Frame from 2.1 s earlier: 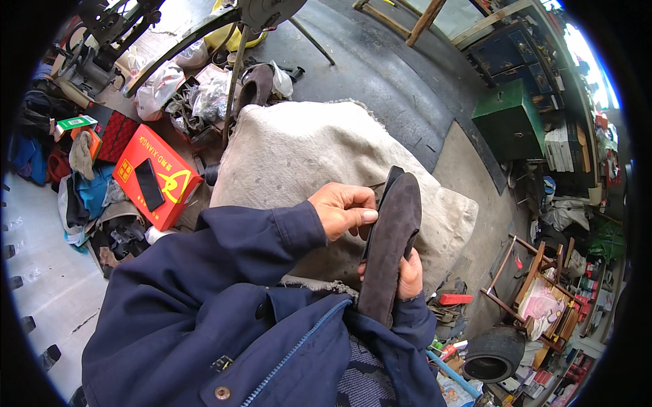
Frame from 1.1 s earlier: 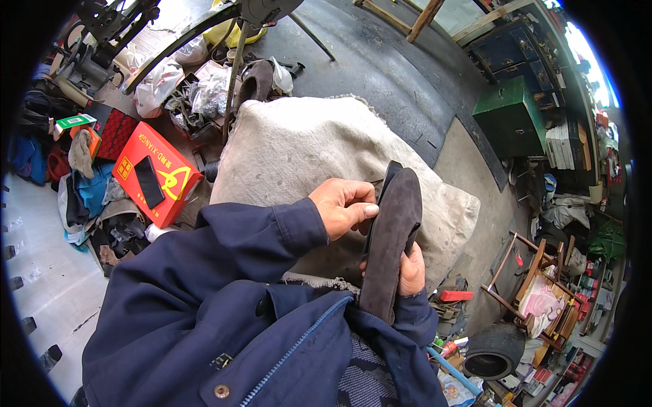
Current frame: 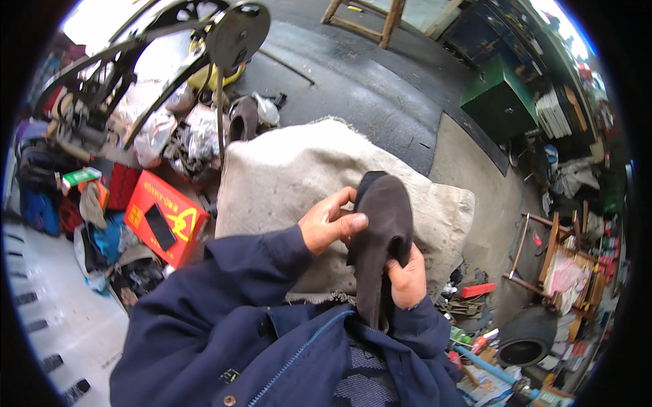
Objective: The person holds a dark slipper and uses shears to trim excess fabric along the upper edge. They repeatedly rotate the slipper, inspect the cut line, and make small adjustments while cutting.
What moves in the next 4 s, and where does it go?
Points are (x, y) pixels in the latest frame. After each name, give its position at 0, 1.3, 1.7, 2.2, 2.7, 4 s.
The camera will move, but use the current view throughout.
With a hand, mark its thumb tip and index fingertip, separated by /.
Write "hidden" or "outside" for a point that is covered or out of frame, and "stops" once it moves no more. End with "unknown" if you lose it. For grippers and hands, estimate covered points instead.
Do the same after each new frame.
dark suede slipper with ribbed sole: (380, 239) (346, 268) (343, 264) (339, 261) (345, 263) (342, 257)
left hand: (364, 219)/(366, 209) (324, 239)/(341, 226) (323, 237)/(334, 227) (300, 232)/(331, 226) (305, 231)/(338, 219) (309, 223)/(335, 217)
right hand: (380, 252)/(381, 233) (367, 277)/(363, 254) (361, 274)/(360, 244) stops

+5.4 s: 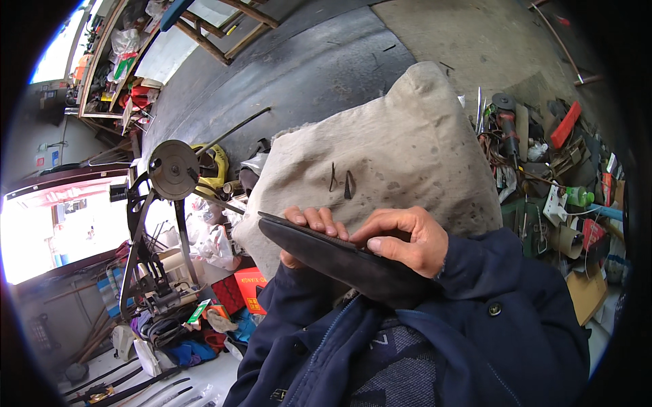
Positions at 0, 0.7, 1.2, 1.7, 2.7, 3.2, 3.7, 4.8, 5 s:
dark suede slipper with ribbed sole: (344, 263) (333, 244) (386, 235) (401, 237) (351, 252) (368, 213) (355, 224) (316, 214) (317, 214)
left hand: (291, 263)/(298, 220) (320, 247)/(323, 224) (402, 219)/(395, 168) (420, 213)/(411, 172) (378, 315)/(396, 320) (371, 287)/(380, 277) (361, 250)/(351, 215) (338, 227)/(325, 205) (337, 228)/(326, 205)
right hand: (373, 247)/(356, 245) (337, 261)/(337, 223) (388, 203)/(388, 167) (407, 190)/(408, 160) (386, 281)/(356, 236) (390, 247)/(373, 204) (373, 249)/(365, 205) (369, 257)/(355, 228) (369, 257)/(355, 227)

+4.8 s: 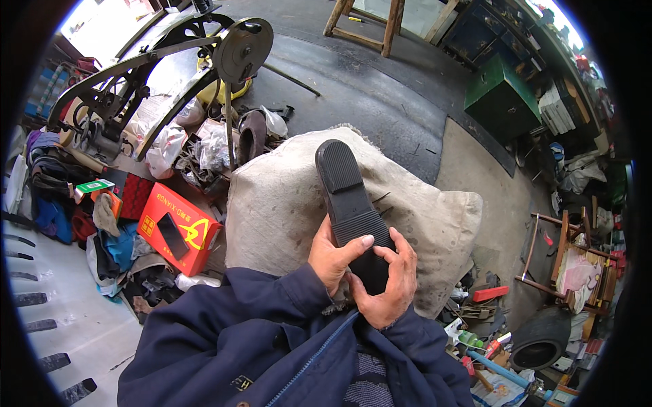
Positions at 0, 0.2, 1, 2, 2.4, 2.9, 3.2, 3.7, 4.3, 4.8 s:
dark suede slipper with ribbed sole: (352, 214) (353, 214) (354, 215) (355, 225) (358, 237) (362, 246) (381, 238) (441, 253) (375, 276) (368, 258)
left hand: (370, 238)/(362, 213) (370, 237)/(362, 214) (372, 239)/(364, 217) (360, 237)/(362, 221) (353, 236)/(362, 226) (348, 234)/(362, 233) (363, 219)/(376, 226) (394, 245)/(390, 232) (389, 275)/(398, 255) (365, 247)/(363, 231)
right hand: (357, 275)/(381, 248) (357, 275)/(380, 248) (356, 275)/(379, 248) (387, 280)/(387, 250) (381, 290)/(393, 260) (378, 284)/(380, 270) (393, 276)/(399, 272) (453, 264)/(470, 250) (387, 277)/(400, 272) (386, 288)/(388, 258)

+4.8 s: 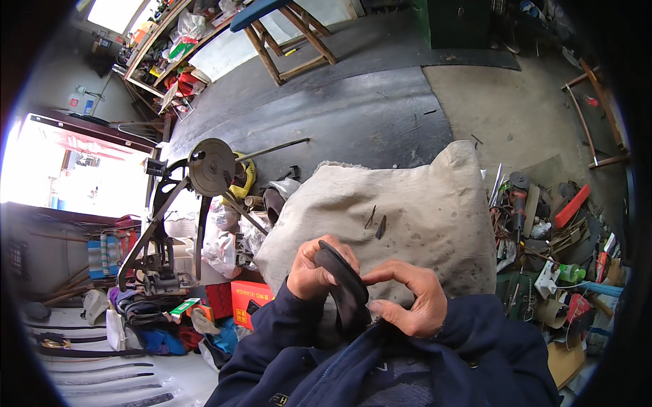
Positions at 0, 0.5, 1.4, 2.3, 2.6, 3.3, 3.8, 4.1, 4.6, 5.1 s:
dark suede slipper with ribbed sole: (346, 288) (322, 276) (281, 293) (355, 277) (352, 270) (353, 267) (353, 265) (353, 264) (357, 261) (368, 256)
left hand: (336, 281)/(341, 265) (278, 253)/(291, 228) (220, 273)/(229, 257) (340, 260)/(347, 245) (326, 241)/(339, 238) (325, 238)/(338, 225) (325, 238)/(340, 226) (329, 235)/(344, 230) (335, 232)/(356, 229) (365, 241)/(369, 225)
right hand: (375, 306)/(367, 279) (379, 289)/(357, 261) (361, 319)/(341, 275) (387, 258)/(367, 245) (377, 245)/(357, 239) (367, 246)/(356, 237) (356, 254)/(361, 242) (360, 252)/(368, 243) (359, 243)/(362, 230) (380, 241)/(376, 220)

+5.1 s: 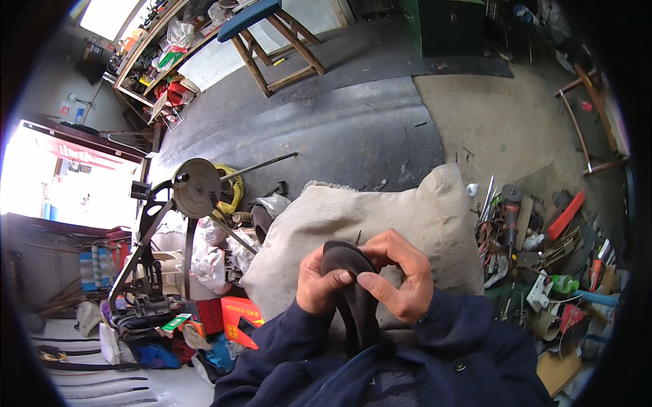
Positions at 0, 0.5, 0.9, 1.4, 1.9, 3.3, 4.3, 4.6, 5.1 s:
dark suede slipper with ribbed sole: (351, 290) (375, 300) (364, 291) (354, 284) (362, 289) (368, 307) (387, 320) (402, 322) (400, 328)
metal shears: hidden hidden hidden hidden (488, 326) (411, 290) (456, 304) (473, 315) (469, 321)
left hand: (348, 274)/(353, 256) (384, 296)/(378, 282) (358, 283)/(358, 263) (339, 266)/(336, 243) (350, 273)/(351, 251) (368, 295)/(371, 274) (398, 313)/(402, 293) (412, 320)/(414, 305) (403, 327)/(407, 310)
right hand: (363, 276)/(360, 255) (391, 297)/(391, 269) (494, 243)/(491, 231) (473, 316)/(473, 314) (480, 342)/(491, 333) (387, 329)/(427, 288) (436, 336)/(480, 306) (455, 342)/(495, 323) (448, 344)/(487, 323)

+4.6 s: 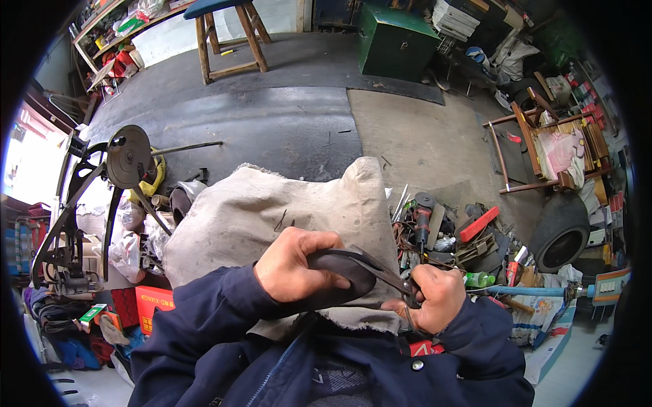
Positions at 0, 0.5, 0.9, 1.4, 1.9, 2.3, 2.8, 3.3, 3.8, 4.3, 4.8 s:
dark suede slipper with ribbed sole: (331, 285) (329, 293) (322, 300) (321, 307) (313, 302) (319, 304) (312, 257) (254, 263) (232, 264) (207, 269) (209, 269)
metal shears: (397, 283) (393, 291) (380, 293) (378, 292) (377, 269) (360, 290) (400, 268) (349, 280) (336, 267) (295, 292) (285, 288)
left hand: (341, 283)/(342, 268) (333, 291)/(335, 275) (328, 304)/(336, 288) (328, 306)/(337, 290) (316, 304)/(321, 290) (335, 300)/(339, 287) (324, 329)/(315, 307) (307, 284)/(320, 252) (262, 273)/(276, 255) (221, 278)/(226, 260) (228, 281)/(241, 255)
right hand: (384, 309)/(419, 290) (376, 313)/(410, 293) (366, 316)/(401, 296) (359, 315)/(392, 293) (349, 311)/(351, 286) (346, 303)/(358, 286) (362, 279)/(376, 259) (315, 282)/(323, 268) (309, 286)/(309, 274) (282, 321)/(310, 291) (270, 320)/(302, 289)

